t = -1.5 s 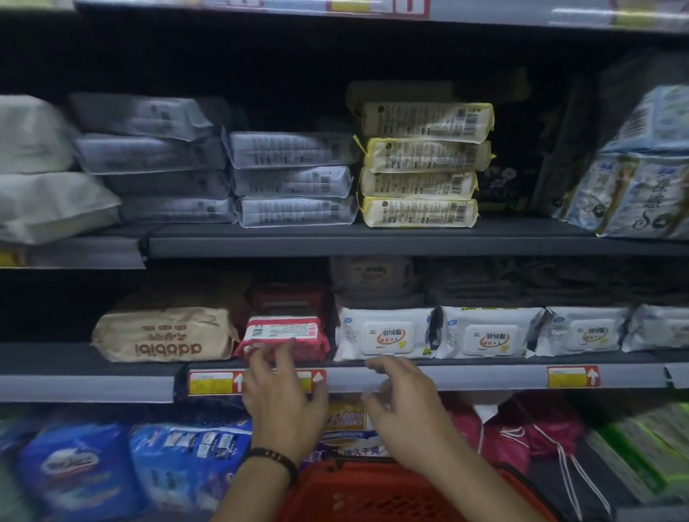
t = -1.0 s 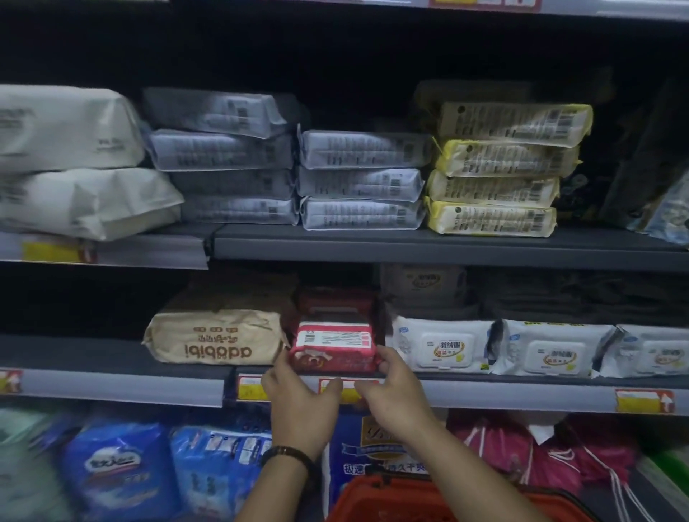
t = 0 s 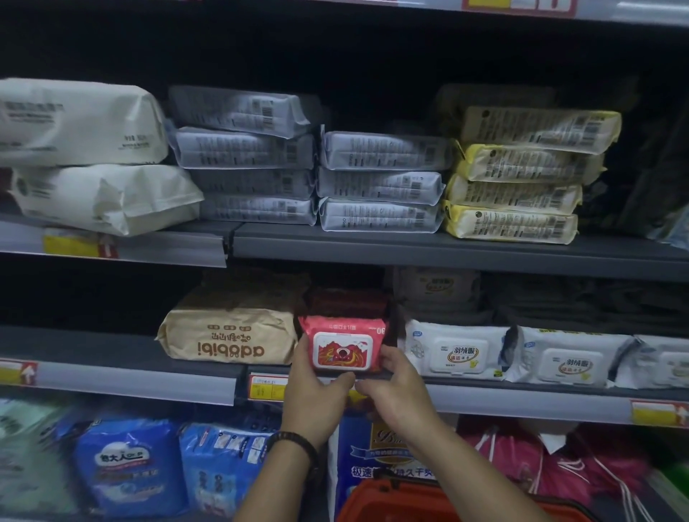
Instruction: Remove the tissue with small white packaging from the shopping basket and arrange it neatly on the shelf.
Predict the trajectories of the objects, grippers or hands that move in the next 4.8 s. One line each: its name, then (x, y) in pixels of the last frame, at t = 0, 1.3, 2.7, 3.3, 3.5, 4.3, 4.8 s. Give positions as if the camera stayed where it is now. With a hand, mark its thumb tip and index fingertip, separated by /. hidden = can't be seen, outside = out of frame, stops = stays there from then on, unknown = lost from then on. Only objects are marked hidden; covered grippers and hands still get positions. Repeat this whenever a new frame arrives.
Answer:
small red wet wipes pack: (342, 343) (353, 371) (353, 345) (355, 337) stops
left hand: (350, 377)/(327, 331) (357, 373)/(330, 334) (329, 368)/(319, 329) (197, 354)/(158, 333) (201, 364)/(187, 341) (191, 384)/(160, 313) (189, 374)/(165, 312)
right hand: (355, 385)/(363, 350) (374, 341)/(389, 310) (369, 387)/(372, 352) (252, 380)/(272, 347) (246, 377)/(266, 346) (229, 382)/(257, 331) (232, 393)/(258, 338)

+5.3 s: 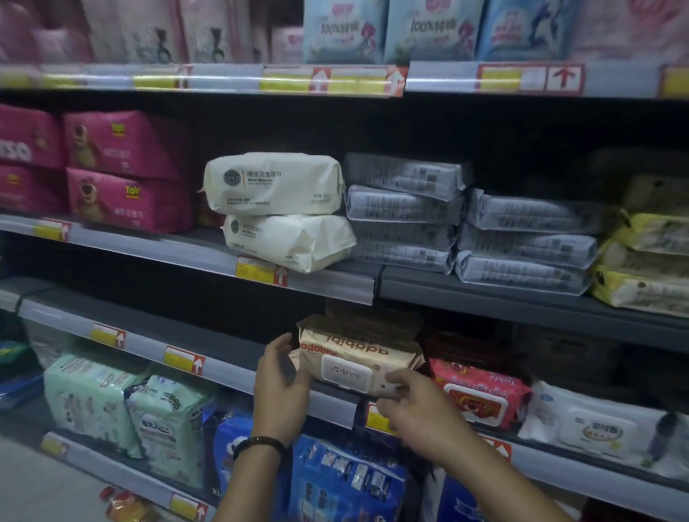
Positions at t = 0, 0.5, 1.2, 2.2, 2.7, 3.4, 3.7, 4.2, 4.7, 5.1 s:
large white wet wipes pack: (273, 183) (278, 184) (258, 180) (291, 187) (283, 183) (277, 181) stops
large white wet wipes pack: (289, 240) (290, 240) (273, 234) (286, 241) (279, 233) (275, 235) stops
left hand: (306, 362)/(297, 330) (261, 236)/(213, 173) (250, 194)/(202, 146) (281, 212)/(231, 146) (305, 220)/(272, 166) (303, 226)/(268, 168) (359, 259)/(367, 203) (426, 254)/(395, 197) (413, 273)/(398, 219) (404, 274)/(385, 217)
right hand: (378, 398)/(380, 372) (285, 253)/(311, 228) (266, 227)/(282, 222) (332, 238)/(321, 230) (303, 213)/(337, 169) (290, 227)/(305, 182) (383, 267)/(385, 230) (430, 271)/(441, 217) (422, 270)/(428, 250) (414, 266)/(417, 245)

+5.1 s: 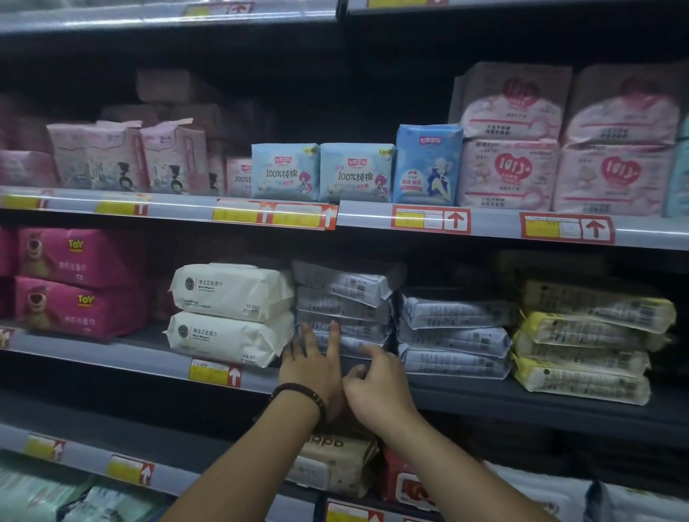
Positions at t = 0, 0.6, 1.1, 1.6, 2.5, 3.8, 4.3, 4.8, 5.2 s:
left hand: (351, 372)/(332, 318) (367, 346)/(350, 285) (371, 346)/(357, 285) (376, 344)/(366, 286) (477, 400)/(430, 353) (477, 375)/(440, 322) (477, 375)/(453, 322) (464, 371)/(442, 325) (469, 375)/(460, 323)
right hand: (356, 371)/(360, 345) (350, 327)/(377, 282) (348, 318)/(384, 281) (356, 316)/(386, 282) (474, 381)/(479, 343) (481, 358)/(506, 312) (480, 369)/(498, 328) (478, 384)/(492, 342) (474, 373)/(508, 323)

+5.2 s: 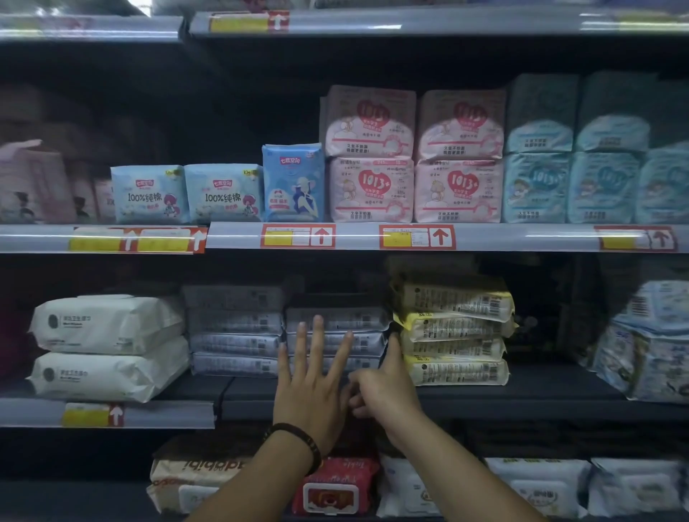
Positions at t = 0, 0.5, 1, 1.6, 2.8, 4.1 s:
stack of yellow wipes packs: (454, 336) (454, 336) (448, 334) (444, 332) (431, 330) (434, 327)
left hand: (353, 381)/(344, 331) (401, 409)/(394, 356) (468, 420)/(428, 366) (489, 434)/(465, 368) (463, 394)/(434, 328) (434, 351)/(447, 306)
right hand: (353, 379)/(388, 327) (426, 371)/(428, 352) (479, 366)/(490, 351) (478, 364)/(481, 346) (475, 328)/(469, 323) (467, 349)/(481, 307)

